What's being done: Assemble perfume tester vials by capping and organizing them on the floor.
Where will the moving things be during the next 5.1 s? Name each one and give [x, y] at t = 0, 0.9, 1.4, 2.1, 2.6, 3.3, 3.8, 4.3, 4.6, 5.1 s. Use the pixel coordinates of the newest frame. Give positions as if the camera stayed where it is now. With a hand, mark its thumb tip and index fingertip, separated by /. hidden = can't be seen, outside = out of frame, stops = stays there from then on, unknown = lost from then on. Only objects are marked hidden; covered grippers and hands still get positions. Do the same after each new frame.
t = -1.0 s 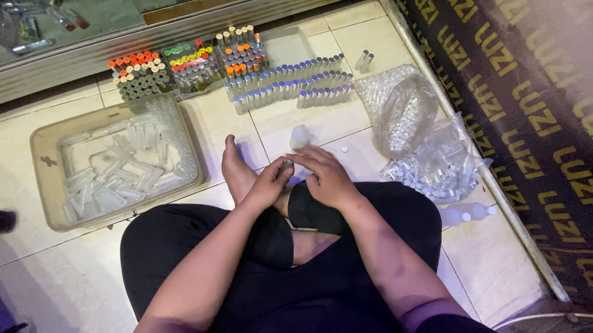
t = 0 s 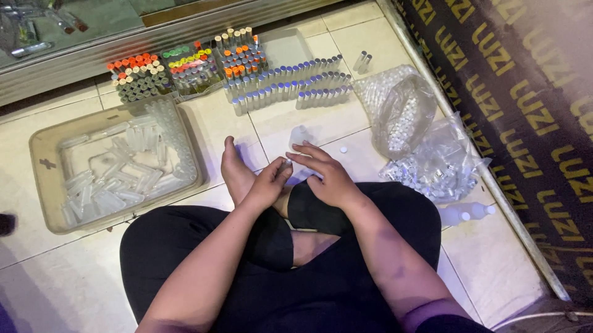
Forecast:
left hand: [292, 168]/[293, 170] [287, 167]/[288, 169] [284, 168]/[286, 167] [296, 175]/[295, 169] [287, 168]/[289, 168] [302, 180]/[302, 173] [300, 177]/[299, 174] [290, 170]/[292, 169] stops
right hand: [315, 177]/[289, 158] [312, 178]/[294, 181] [315, 175]/[298, 177] [306, 186]/[286, 152] [311, 185]/[288, 157] [308, 187]/[284, 158] [308, 188]/[282, 158] [312, 182]/[286, 155] stops

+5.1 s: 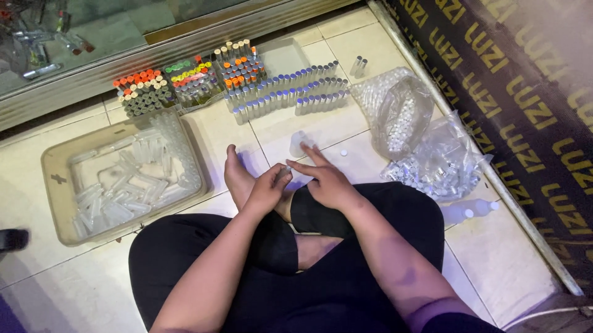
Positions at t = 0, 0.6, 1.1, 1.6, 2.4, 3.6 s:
clear glass tester vial: [281, 173] [277, 174] [269, 181] [290, 190] [316, 183] [305, 181]
left hand: [291, 176]/[292, 175] [287, 175]/[288, 174] [279, 180]/[278, 176] [297, 191]/[298, 189] [322, 181]/[325, 180] [312, 179]/[315, 182]
right hand: [314, 183]/[287, 163] [313, 172]/[304, 163] [323, 168]/[324, 169] [448, 165]/[447, 168] [434, 162]/[446, 161] [456, 141]/[455, 142]

